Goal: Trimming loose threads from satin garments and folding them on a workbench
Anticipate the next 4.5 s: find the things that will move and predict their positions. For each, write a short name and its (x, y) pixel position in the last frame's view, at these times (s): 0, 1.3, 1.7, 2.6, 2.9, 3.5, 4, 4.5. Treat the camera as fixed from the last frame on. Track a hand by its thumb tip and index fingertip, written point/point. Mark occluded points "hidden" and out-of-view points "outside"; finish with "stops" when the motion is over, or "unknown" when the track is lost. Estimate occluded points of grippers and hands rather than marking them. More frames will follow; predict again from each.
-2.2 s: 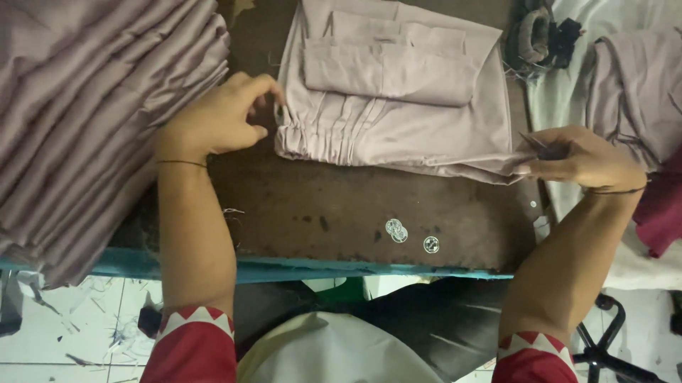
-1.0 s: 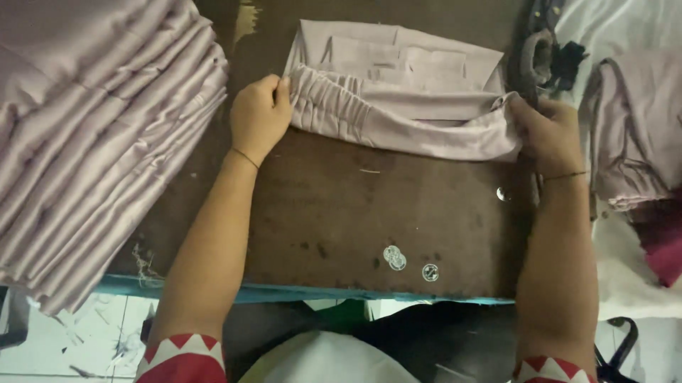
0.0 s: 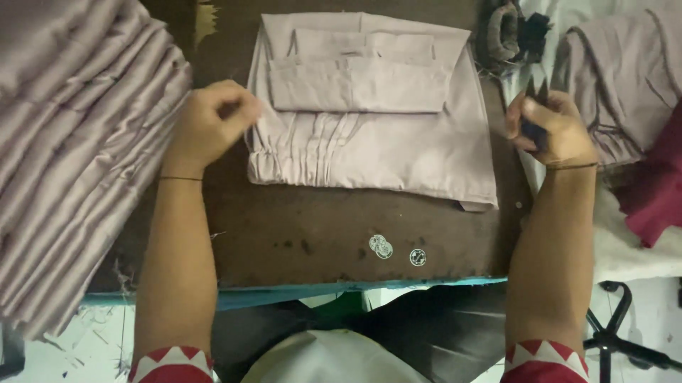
thread snips: (535, 109) (470, 65) (490, 79) (458, 50) (481, 63) (473, 74) (494, 66) (482, 80)
left hand: (260, 107)/(261, 115) (286, 78)/(286, 74) (277, 65)/(278, 84) (296, 68)/(300, 60) (286, 70)/(294, 54) (314, 99)/(313, 61) (317, 111)/(310, 62) (319, 117)/(314, 72)
right hand: (525, 104)/(514, 119) (440, 81)/(452, 80) (468, 76)/(468, 96) (427, 64)/(438, 59) (447, 84)/(450, 77) (446, 89)/(453, 96) (471, 68)/(500, 94) (456, 86)/(482, 102)

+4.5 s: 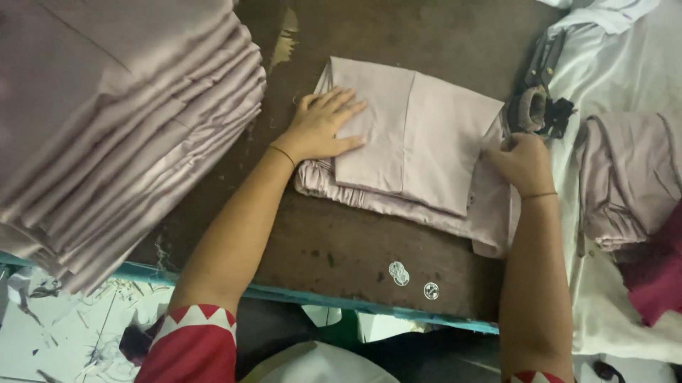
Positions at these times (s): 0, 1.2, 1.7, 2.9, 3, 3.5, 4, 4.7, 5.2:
pink satin trousers: (405, 151) (407, 145) (392, 181) (374, 204) (373, 207) (471, 222) (67, 45) (99, 70) (104, 73)
thread snips: (508, 141) (500, 173) (398, 315) (516, 201) (503, 201) hidden hidden outside outside
left hand: (364, 144)/(366, 106) (333, 166)/(310, 162) (355, 68)/(368, 46) (348, 304)/(320, 319) (363, 310)/(336, 327) (330, 265)/(312, 292) outside outside outside
right hand: (484, 142)/(505, 160) (486, 180)/(495, 189) (371, 321)/(373, 324) (488, 204)/(510, 217) (477, 211)/(504, 215) (610, 224)/(593, 186) outside outside outside

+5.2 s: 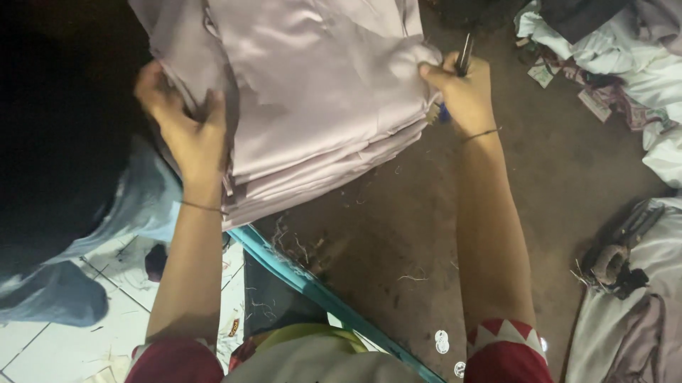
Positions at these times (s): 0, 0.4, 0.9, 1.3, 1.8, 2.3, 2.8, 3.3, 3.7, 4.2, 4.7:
pink satin trousers: (298, 74) (302, 69) (284, 61) stops
pink satin trousers: (655, 340) (655, 340) (655, 340) (655, 340) (655, 340) (655, 340) (655, 340) outside outside outside (509, 286)
thread snips: (460, 66) (515, 177) (561, 275) (562, 336) hidden hidden hidden hidden outside (613, 380) (507, 343)
left hand: (215, 93)/(161, 66) (348, 90)/(332, 26) (359, 38)/(343, 5) (490, 133)/(508, 97) (504, 244)/(510, 214) (497, 243)/(501, 218) (497, 242)/(503, 217) (494, 240)/(501, 217) (495, 240)/(499, 214) (531, 272)/(519, 274) (498, 243)/(488, 229)
right hand: (422, 69)/(445, 81) (501, 149)/(501, 182) (551, 261)/(522, 273) (561, 316)/(544, 339) outside outside outside (619, 382)/outside outside outside (478, 329)/(498, 312)

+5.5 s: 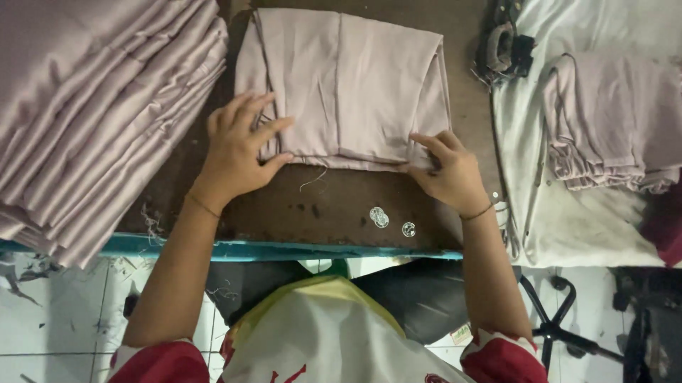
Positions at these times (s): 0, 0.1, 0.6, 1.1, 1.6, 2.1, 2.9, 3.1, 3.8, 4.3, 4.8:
pink satin trousers: (343, 91) (345, 96) (360, 88) (351, 88) (348, 91) (351, 89) (358, 86) (358, 87) (352, 89) stops
thread snips: (432, 160) (418, 159) (409, 135) (401, 114) (386, 111) (393, 113) (397, 110) (389, 111) (375, 120) (376, 118) (384, 119)
left hand: (288, 156)/(289, 122) (291, 151)/(296, 132) outside (342, 148)/(342, 125) (338, 106)/(345, 98) (351, 130)/(357, 135) (358, 117)/(357, 114) (356, 112)/(355, 111) (360, 107)/(357, 106) (360, 107)/(358, 106) (321, 155)/(303, 167)
right hand: (407, 169)/(413, 137) (400, 166)/(401, 141) outside/(482, 3) (394, 123)/(391, 103) (388, 107)/(378, 88) (384, 113)/(377, 105) (383, 114)/(381, 99) (385, 117)/(380, 104) (366, 126)/(367, 116) (365, 122)/(365, 116) (376, 129)/(372, 118)

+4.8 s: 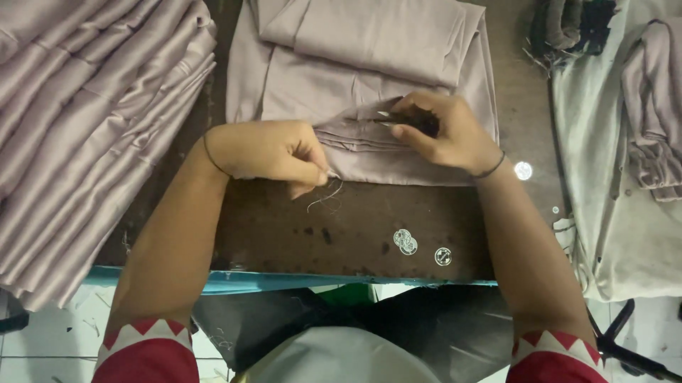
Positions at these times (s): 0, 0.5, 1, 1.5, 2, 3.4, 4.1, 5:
thread snips: (407, 120) (471, 106) (429, 118) (486, 113) (463, 116) (494, 97) (443, 113) (389, 115)
left hand: (324, 174)/(300, 191) (336, 129)/(331, 123) (370, 128)/(369, 124) (305, 116)/(305, 100) (259, 120)/(268, 101) (312, 93)/(312, 92) (341, 113)/(349, 98) (345, 115)/(343, 108)
right hand: (397, 134)/(392, 120) (437, 121)/(437, 106) (416, 134)/(403, 112) (452, 129)/(452, 118) (444, 130)/(442, 114) (457, 96)/(468, 106) (423, 126)/(418, 106) (385, 133)/(385, 109)

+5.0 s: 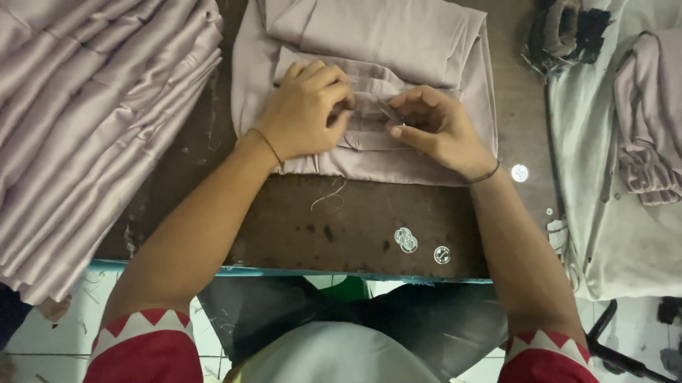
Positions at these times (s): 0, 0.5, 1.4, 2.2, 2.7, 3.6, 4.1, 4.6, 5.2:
thread snips: (394, 115) (390, 121) (391, 121) (390, 123) (398, 111) (400, 116) (397, 132) (387, 134) (448, 103)
left hand: (349, 114)/(347, 107) (351, 108)/(351, 106) (357, 100)/(356, 101) (355, 98)/(355, 100) (369, 193)/(348, 200) (354, 144)/(350, 137) (356, 113)/(352, 116) (357, 111)/(354, 113) (299, 151)/(283, 183)
right hand: (390, 132)/(390, 109) (382, 137)/(386, 108) (378, 134)/(383, 110) (380, 139)/(382, 111) (392, 127)/(394, 98) (392, 130)/(393, 104) (380, 147)/(380, 124) (378, 148)/(376, 128) (444, 116)/(439, 96)

